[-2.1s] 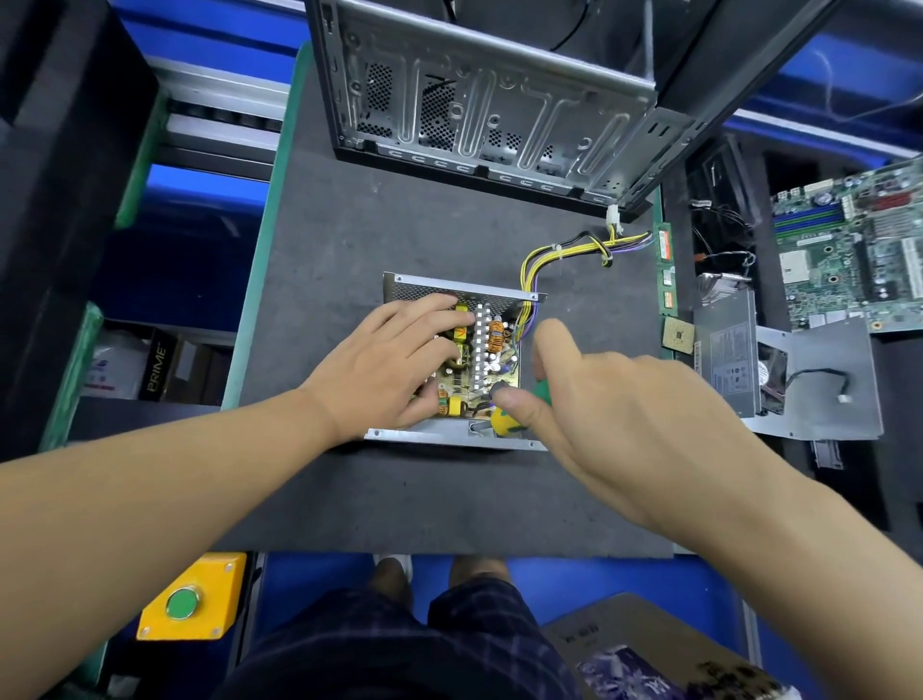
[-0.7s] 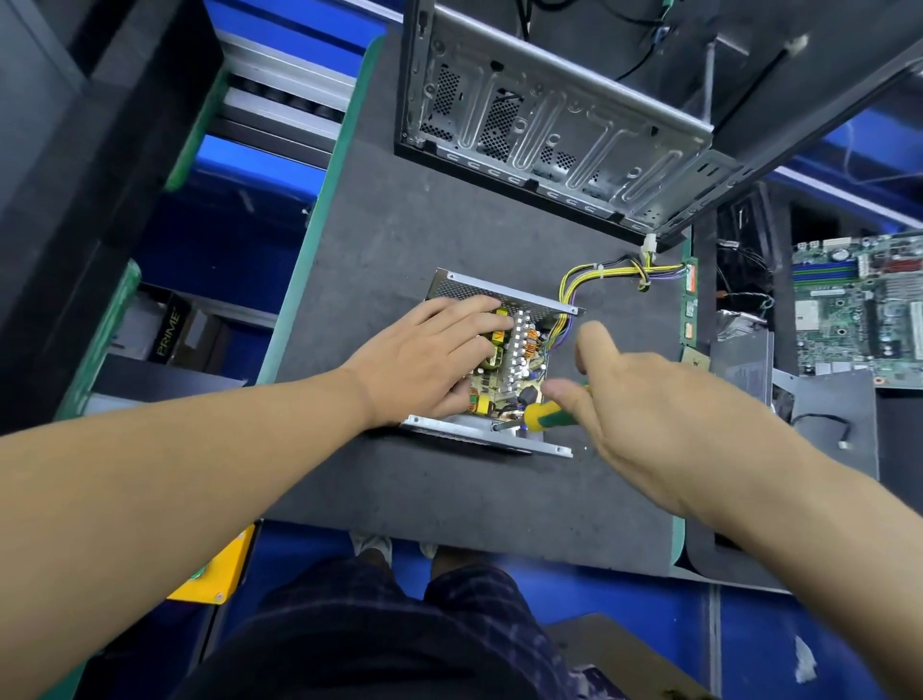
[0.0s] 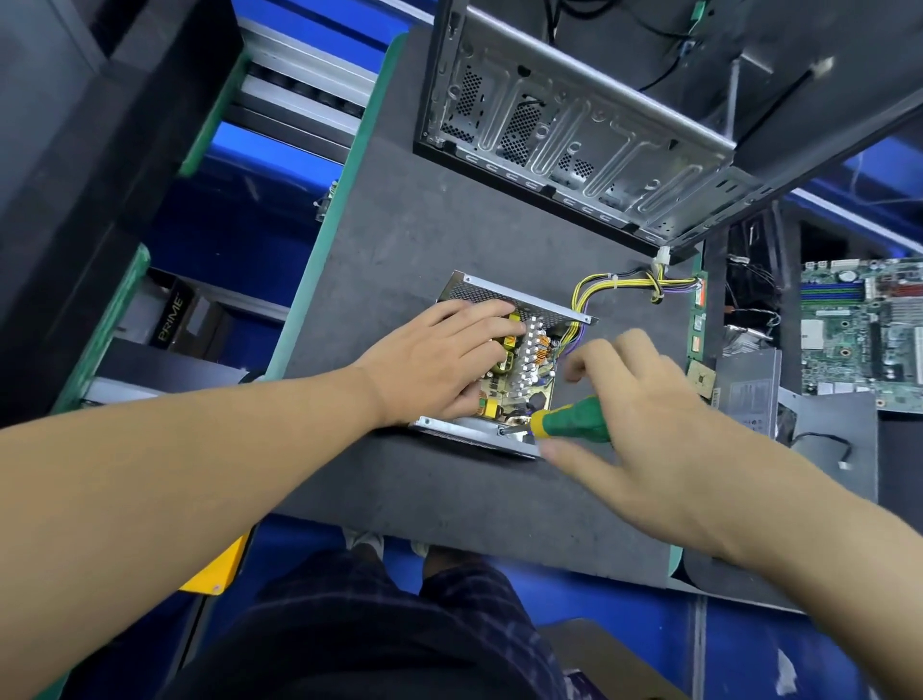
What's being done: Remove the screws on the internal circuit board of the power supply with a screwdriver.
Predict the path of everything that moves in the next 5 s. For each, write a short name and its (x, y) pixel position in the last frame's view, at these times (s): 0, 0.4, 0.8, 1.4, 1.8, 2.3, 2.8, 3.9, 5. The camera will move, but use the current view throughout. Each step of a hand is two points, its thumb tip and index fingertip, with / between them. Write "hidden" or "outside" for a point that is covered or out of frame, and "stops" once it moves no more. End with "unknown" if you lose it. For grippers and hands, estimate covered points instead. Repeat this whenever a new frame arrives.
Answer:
green and yellow screwdriver: (558, 423) (558, 431) (549, 434) (546, 422) (538, 422) (545, 424) (545, 428) (547, 421) (603, 422)
left hand: (475, 375)/(484, 358) (475, 373)/(482, 358) (476, 372)/(487, 356) (475, 372)/(485, 358) (475, 372)/(484, 358) (475, 370)/(484, 358) (474, 372)/(484, 358) (478, 380)/(481, 360) (515, 382)/(493, 395)
right hand: (550, 426)/(566, 392) (547, 434)/(569, 396) (558, 460)/(547, 411) (556, 402)/(585, 398) (543, 417)/(571, 402) (553, 416)/(560, 397) (587, 447)/(536, 413) (551, 391)/(560, 383) (635, 429)/(595, 408)

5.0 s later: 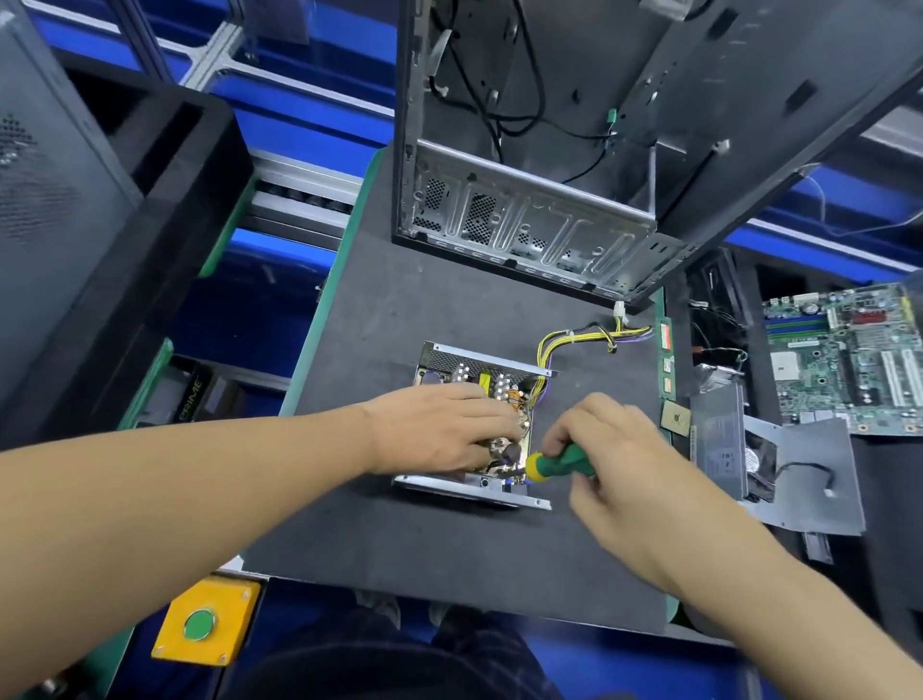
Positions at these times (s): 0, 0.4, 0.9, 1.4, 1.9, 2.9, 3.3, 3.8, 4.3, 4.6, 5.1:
green and yellow screwdriver: (551, 465) (606, 478) (616, 487) (615, 479) (629, 474) (599, 471) (599, 473) (576, 470) (567, 471) (544, 470) hidden
left hand: (486, 434)/(469, 448) (499, 467)/(478, 478) (492, 458)/(470, 469) (495, 468)/(468, 473) (495, 463)/(475, 478) (513, 462)/(494, 468) (503, 462)/(488, 470) (510, 459)/(493, 468) (511, 466)/(490, 467) (519, 458)/(501, 461) (489, 428)/(505, 425)
right hand: (580, 469)/(541, 452) (631, 484)/(608, 467) (639, 496)/(617, 478) (639, 486)/(620, 467) (650, 480)/(631, 459) (620, 470)/(606, 450) (626, 474)/(607, 453) (550, 469)/(602, 462) (578, 481)/(551, 464) (552, 451)/(563, 436) (551, 423)/(577, 418)

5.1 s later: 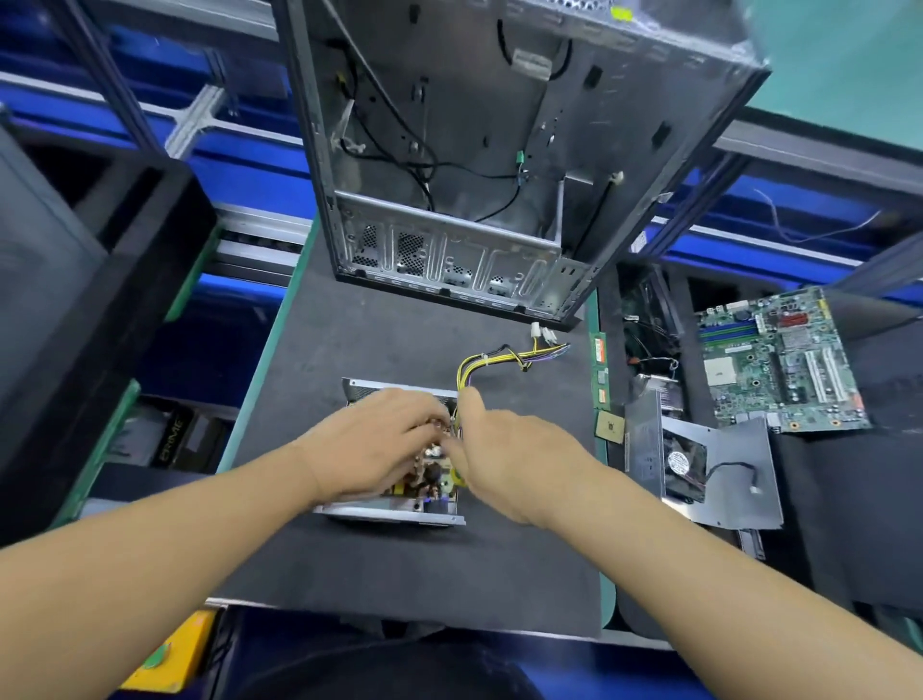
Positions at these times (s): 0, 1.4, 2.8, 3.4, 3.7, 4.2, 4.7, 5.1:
green and yellow screwdriver: hidden (466, 462) hidden (461, 488) (461, 488) (465, 478) (468, 479) (480, 470)
left hand: (411, 444)/(429, 440) (322, 457)/(320, 422) stops
right hand: (449, 434)/(474, 428) (442, 442)/(485, 440) (445, 457)/(493, 449) (473, 461)/(487, 450) (451, 455)/(479, 451) (460, 439)/(499, 444) (471, 447)/(480, 444) (479, 450)/(491, 443)

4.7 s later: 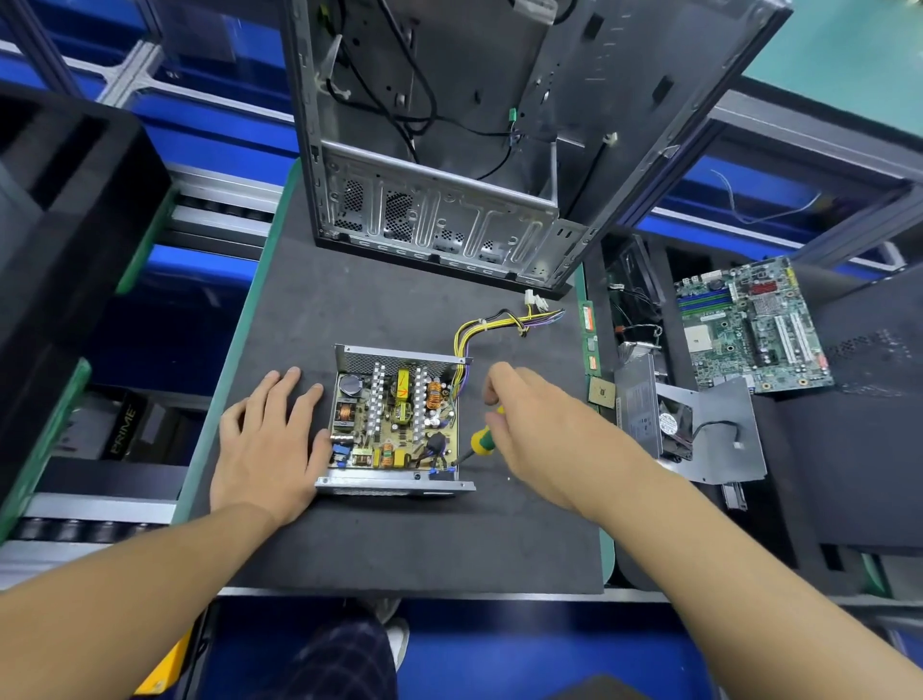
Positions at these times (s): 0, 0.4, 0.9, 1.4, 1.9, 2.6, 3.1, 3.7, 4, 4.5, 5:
green and yellow screwdriver: (485, 440) (496, 430) (670, 464) (722, 496) (702, 516) (579, 394) (555, 370) (577, 371) (593, 383) (631, 334) (574, 346)
open power supply with circuit board and yellow cables: (395, 420) (395, 420) (395, 420) (395, 420) (395, 420) (395, 420) (395, 420) (451, 432) (445, 440) (452, 430) (447, 429)
left hand: (318, 429)/(310, 397) (319, 429)/(309, 396) (315, 433)/(306, 401) (331, 433)/(328, 400) (381, 440)/(373, 403) (380, 440)/(372, 403) (376, 439)/(369, 402) (571, 365)/(504, 345) (534, 378)/(547, 357) (511, 432)/(521, 422) (476, 447)/(469, 425)
right hand: (486, 408)/(495, 405) (494, 411)/(507, 402) (672, 445)/(686, 441) (735, 477)/(747, 474) (716, 501)/(726, 500) (589, 378)/(606, 374) (557, 361)/(571, 354) (576, 362)/(589, 353) (606, 374)/(620, 371) (636, 317)/(651, 314) (571, 334)/(586, 327)

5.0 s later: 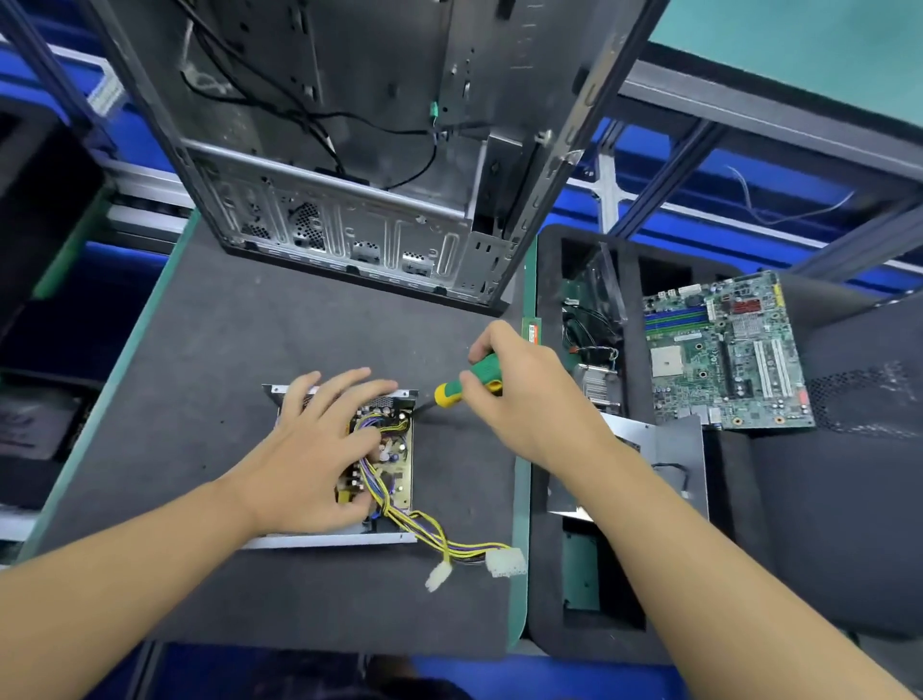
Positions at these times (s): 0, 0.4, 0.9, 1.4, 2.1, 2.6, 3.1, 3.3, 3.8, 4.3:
green and yellow screwdriver: (461, 385) (453, 392) (456, 390) (450, 392) (434, 390) (418, 384) (430, 396) stops
left hand: (362, 490)/(356, 465) (389, 436)/(368, 443) (394, 407)/(401, 380) (349, 405)/(423, 378) (360, 394)/(423, 370) (372, 403)/(413, 388) (418, 413)/(403, 391) (392, 398)/(391, 404) (389, 391)/(393, 395) (402, 407)/(395, 408)
right hand: (460, 371)/(478, 363) (447, 380)/(465, 371) (451, 379)/(469, 370) (448, 378)/(464, 367) (437, 373)/(444, 356) (404, 394)/(416, 372) (416, 365)/(444, 362) (416, 362)/(448, 357) (440, 394)/(415, 379) (438, 394)/(427, 373)

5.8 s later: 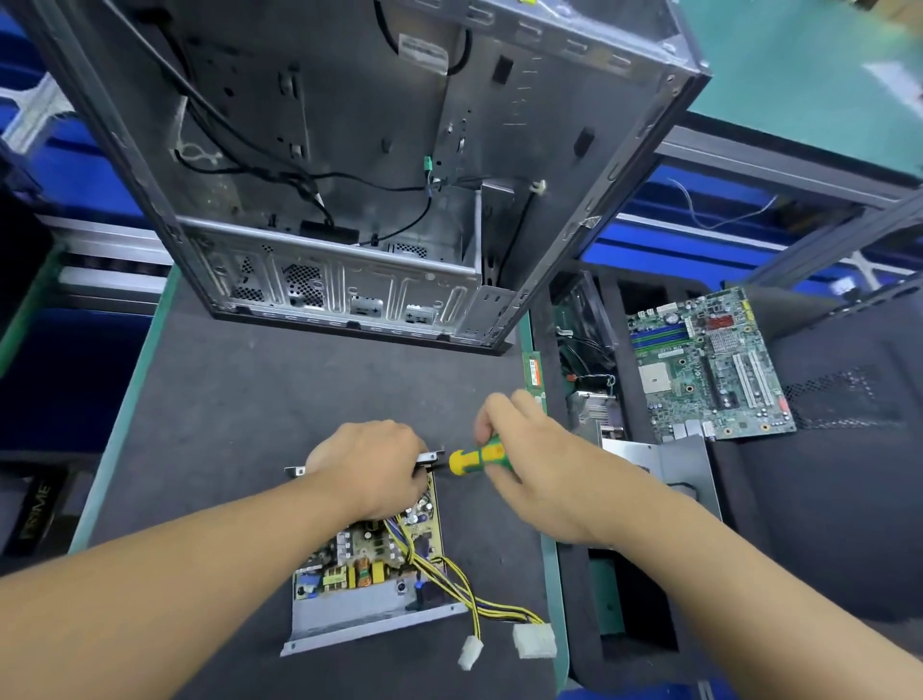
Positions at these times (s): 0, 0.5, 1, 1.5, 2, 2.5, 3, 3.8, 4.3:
green and yellow screwdriver: (475, 459) (468, 447) (464, 443) (466, 453) (468, 448) (478, 458) (479, 457) (481, 454) (483, 444)
right hand: (485, 464)/(485, 449) (471, 443)/(479, 420) (472, 439)/(481, 418) (477, 461)/(470, 429) (488, 463)/(474, 426) (473, 459)/(483, 432) (463, 460)/(484, 430) (487, 466)/(477, 426) (463, 452)/(496, 417)

